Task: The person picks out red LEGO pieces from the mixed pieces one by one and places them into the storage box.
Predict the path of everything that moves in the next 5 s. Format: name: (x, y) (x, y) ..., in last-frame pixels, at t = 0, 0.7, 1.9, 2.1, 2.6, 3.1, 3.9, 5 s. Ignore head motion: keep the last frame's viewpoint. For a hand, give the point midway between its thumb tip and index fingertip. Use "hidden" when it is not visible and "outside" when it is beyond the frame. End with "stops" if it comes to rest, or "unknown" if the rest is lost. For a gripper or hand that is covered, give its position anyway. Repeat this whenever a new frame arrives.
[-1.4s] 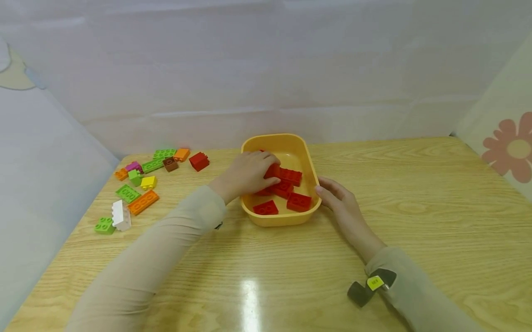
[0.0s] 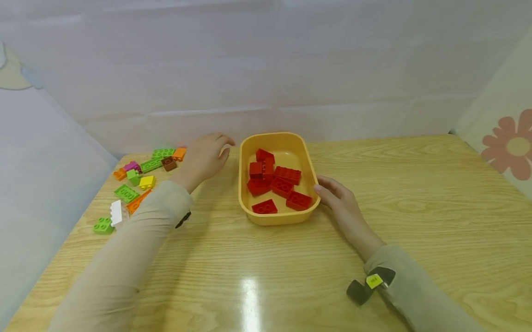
red LEGO brick: (200, 160) (200, 160) (202, 161) (203, 161) (209, 151) (222, 143) (256, 143) (275, 155)
left hand: (236, 147) (215, 154) (209, 158) (210, 159) (217, 151) (231, 143) (264, 144) (282, 153)

